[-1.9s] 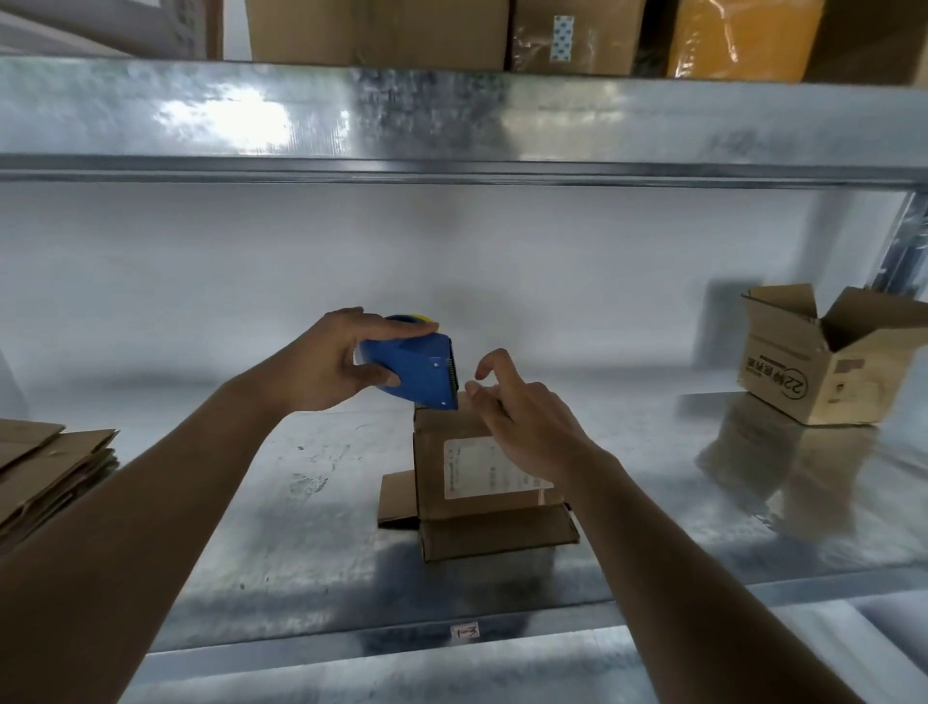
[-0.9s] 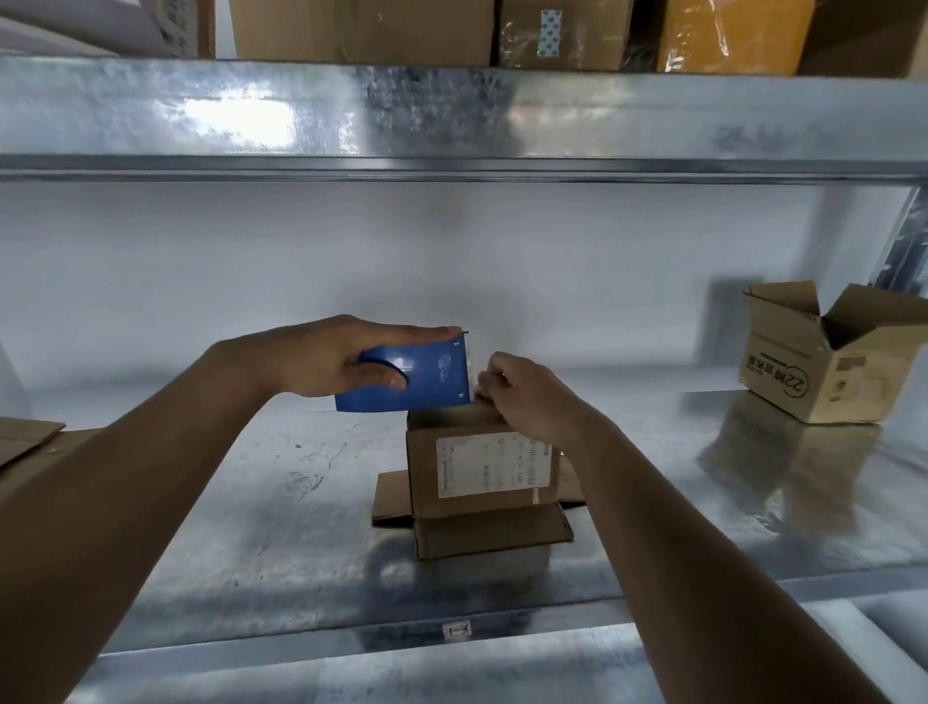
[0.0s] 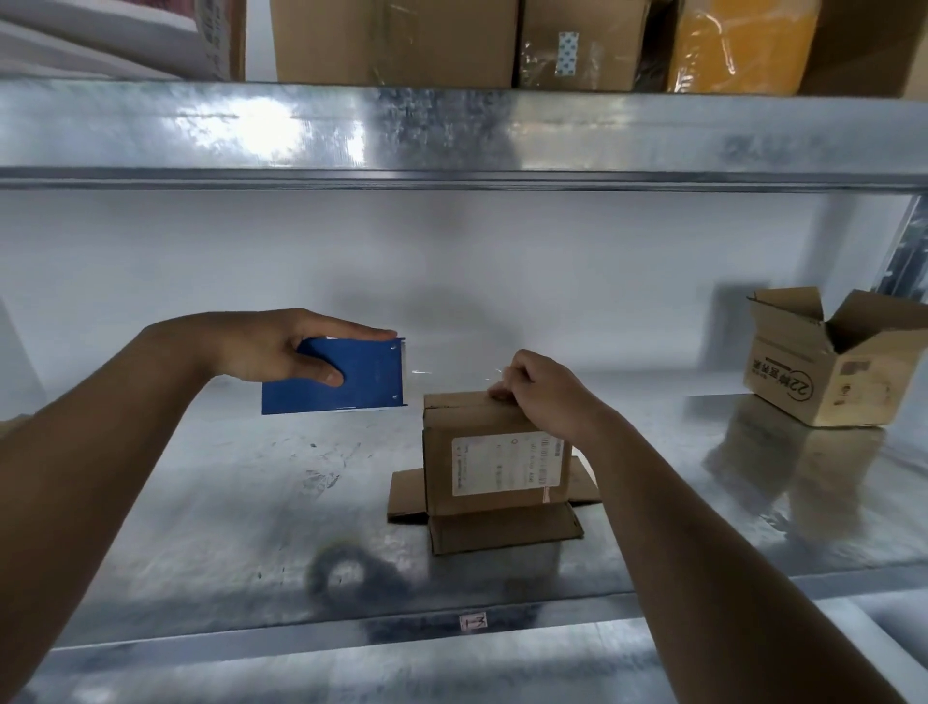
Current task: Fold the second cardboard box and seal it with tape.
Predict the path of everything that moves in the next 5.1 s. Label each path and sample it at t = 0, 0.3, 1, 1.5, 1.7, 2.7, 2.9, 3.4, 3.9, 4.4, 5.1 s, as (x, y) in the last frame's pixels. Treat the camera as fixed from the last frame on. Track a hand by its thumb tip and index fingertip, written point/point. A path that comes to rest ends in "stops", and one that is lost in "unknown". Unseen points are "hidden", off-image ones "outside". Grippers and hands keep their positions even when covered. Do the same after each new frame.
blue tape dispenser: (335, 375) (357, 355) (388, 377) (392, 377) (392, 382) (398, 379) (397, 378) (397, 379) (389, 384) (370, 399) (336, 445)
left hand: (343, 382)/(392, 336) (402, 332)/(427, 304) (432, 353)/(456, 337) (436, 357)/(456, 340) (438, 359)/(458, 346) (449, 367)/(465, 359) (447, 367)/(465, 360) (448, 365)/(467, 359) (441, 362)/(459, 353) (416, 371)/(438, 359) (364, 412)/(389, 390)
right hand: (506, 367)/(505, 389) (529, 353)/(514, 374) (544, 364)/(528, 369) (564, 363)/(553, 367) (561, 377)/(560, 374) (569, 409)/(562, 410) (563, 410)/(556, 421) (561, 404)/(568, 417) (507, 403)/(522, 367) (469, 414)/(471, 385) (460, 407)/(447, 394)

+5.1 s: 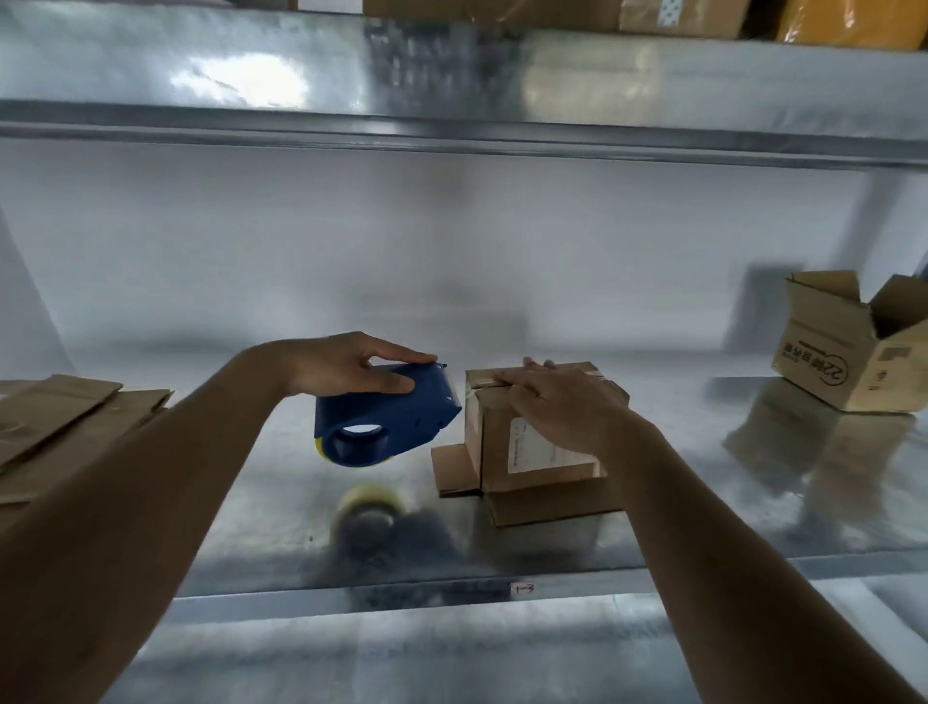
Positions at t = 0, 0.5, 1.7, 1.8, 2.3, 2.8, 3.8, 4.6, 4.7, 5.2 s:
blue tape dispenser: (384, 414) (393, 424) (411, 416) (411, 415) (391, 412) (376, 373) (388, 420) (395, 391) (397, 385) (371, 372)
small cardboard box with white label: (539, 438) (541, 438) (536, 436) (536, 437) (535, 438) (531, 437) (530, 437) (531, 432) (531, 431) (506, 433)
left hand: (413, 382)/(436, 360) (428, 396)/(449, 368) (454, 392)/(426, 383) (454, 394)/(426, 385) (438, 386)/(447, 362) (422, 330)/(429, 320) (430, 387)/(440, 369) (431, 380)/(437, 344) (428, 379)/(438, 341) (387, 372)/(405, 322)
right hand: (509, 380)/(491, 367) (469, 385)/(467, 387) (476, 381)/(465, 395) (478, 383)/(466, 394) (475, 401)/(479, 370) (476, 416)/(476, 387) (469, 387)/(474, 410) (466, 380)/(471, 385) (465, 374)/(471, 372) (469, 399)/(451, 394)

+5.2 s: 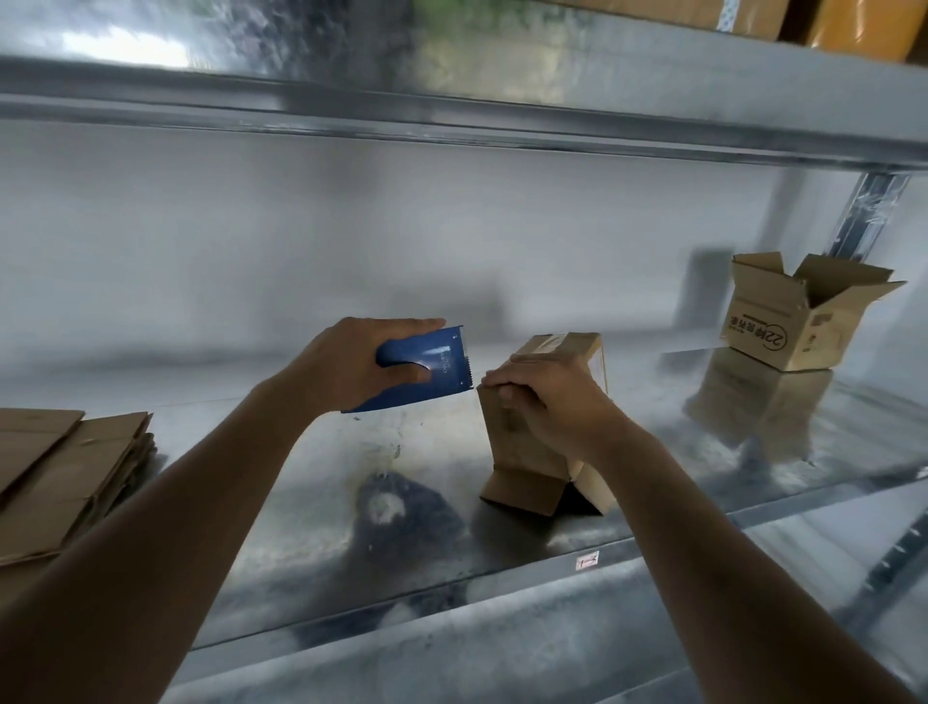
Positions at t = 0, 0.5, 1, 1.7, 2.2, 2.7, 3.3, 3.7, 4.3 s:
blue tape dispenser: (410, 370) (436, 386) (480, 374) (501, 368) (505, 369) (515, 364) (459, 371) (457, 383) (471, 391)
small cardboard box with white label: (547, 418) (545, 417) (567, 425) stops
left hand: (431, 369)/(438, 317) (427, 397)/(452, 341) (473, 389)/(490, 322) (495, 377)/(512, 306) (500, 379)/(516, 310) (509, 374)/(532, 307) (473, 379)/(495, 320) (469, 388)/(493, 335) (486, 394)/(504, 351)
right hand: (510, 388)/(486, 386) (532, 424)/(513, 380) (567, 418)/(548, 379) (585, 364)/(568, 330) (577, 365)/(567, 334) (588, 356)/(588, 328) (655, 374)/(633, 356) (648, 378)/(628, 360) (613, 381)/(623, 377)

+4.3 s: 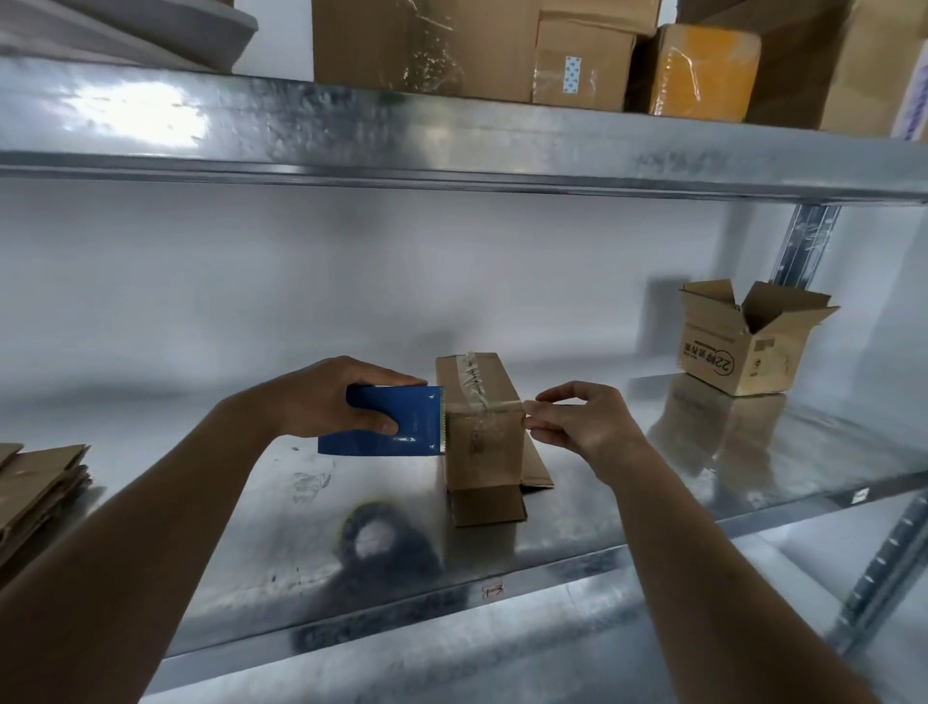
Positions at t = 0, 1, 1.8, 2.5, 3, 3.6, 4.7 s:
blue tape dispenser: (383, 420) (402, 417) (399, 418) (366, 415) (406, 413) (378, 399) (411, 389)
small cardboard box with white label: (483, 434) (487, 423) (483, 415) (482, 418) (490, 417) (496, 413) (524, 391)
left hand: (395, 423)/(419, 380) (412, 417)/(437, 380) (408, 419)/(426, 379) (385, 409)/(399, 373) (421, 402)/(420, 389) (392, 390)/(389, 350) (416, 384)/(418, 341)
right hand: (524, 408)/(539, 404) (504, 419)/(495, 386) (468, 401)/(460, 385) (461, 401)/(461, 387) (453, 402)/(462, 407) (473, 407)/(483, 380) (516, 398)/(538, 353)

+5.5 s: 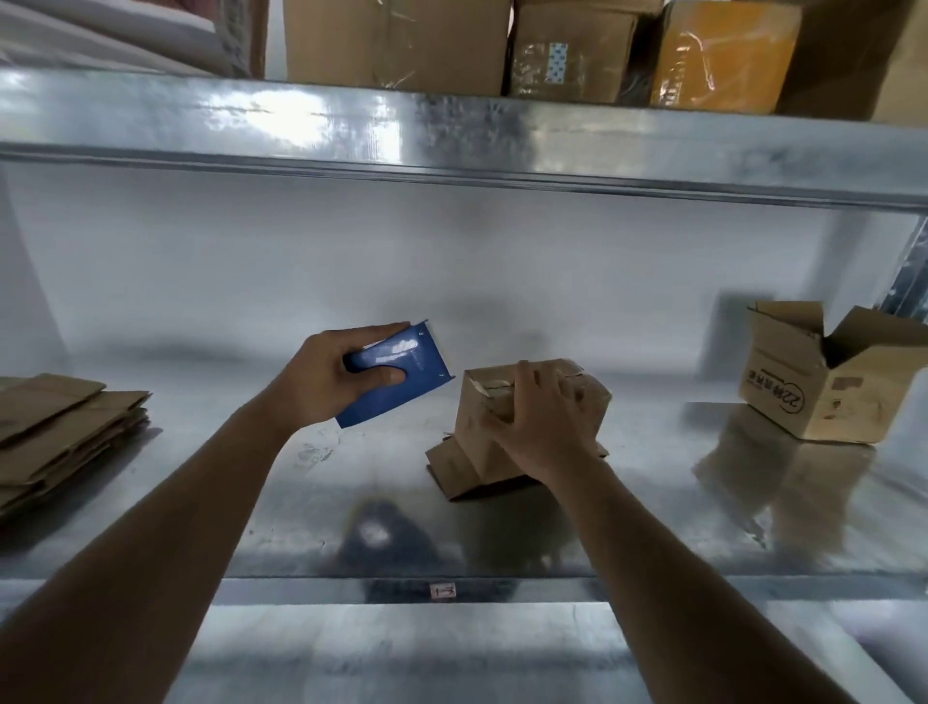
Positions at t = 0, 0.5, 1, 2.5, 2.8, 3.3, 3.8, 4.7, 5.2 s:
blue tape dispenser: (392, 375) (380, 380) (390, 389) (397, 390) (402, 387) (411, 386) (416, 365) (406, 363) (406, 366)
small cardboard box with white label: (525, 424) (480, 425) stops
left hand: (398, 374)/(405, 327) (385, 382)/(401, 337) (394, 390)/(413, 346) (384, 397)/(412, 339) (388, 395)/(418, 335) (400, 393)/(436, 335) (421, 367)/(465, 313) (421, 364)/(461, 328) (421, 369)/(458, 335)
right hand: (472, 410)/(514, 373) (499, 403)/(480, 367) (488, 398)/(487, 382) (463, 381)/(453, 360) (467, 384)/(459, 369) (484, 388)/(478, 368) (511, 375)/(501, 376) (536, 400)/(535, 397) (515, 401)/(513, 412)

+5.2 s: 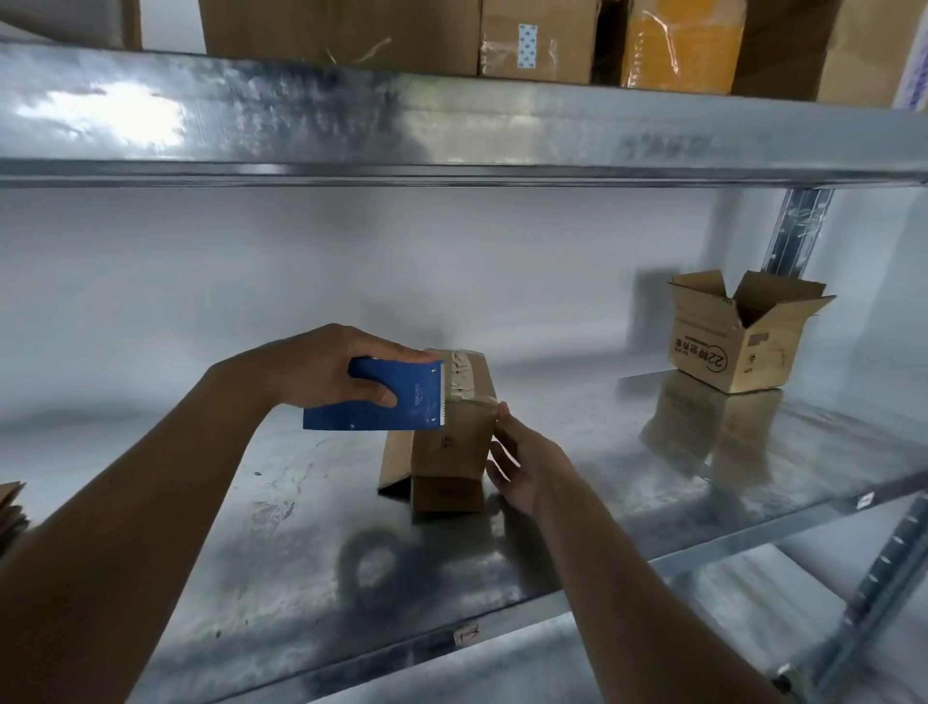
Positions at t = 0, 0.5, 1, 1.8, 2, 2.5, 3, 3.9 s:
blue tape dispenser: (377, 393) (362, 392) (358, 396) (301, 416) (288, 417) (339, 418) (338, 425) (292, 477)
left hand: (395, 393)/(429, 350) (383, 392)/(418, 349) (379, 394)/(410, 351) (322, 419)/(359, 374) (308, 418)/(340, 371) (359, 399)/(385, 363) (356, 413)/(375, 371) (316, 460)/(336, 405)
right hand: (494, 409)/(490, 420) (469, 399)/(462, 392) (442, 408)/(436, 376) (418, 403)/(429, 388) (402, 406)/(428, 392) (398, 407)/(425, 381) (395, 391)/(427, 384) (392, 437)/(425, 399)

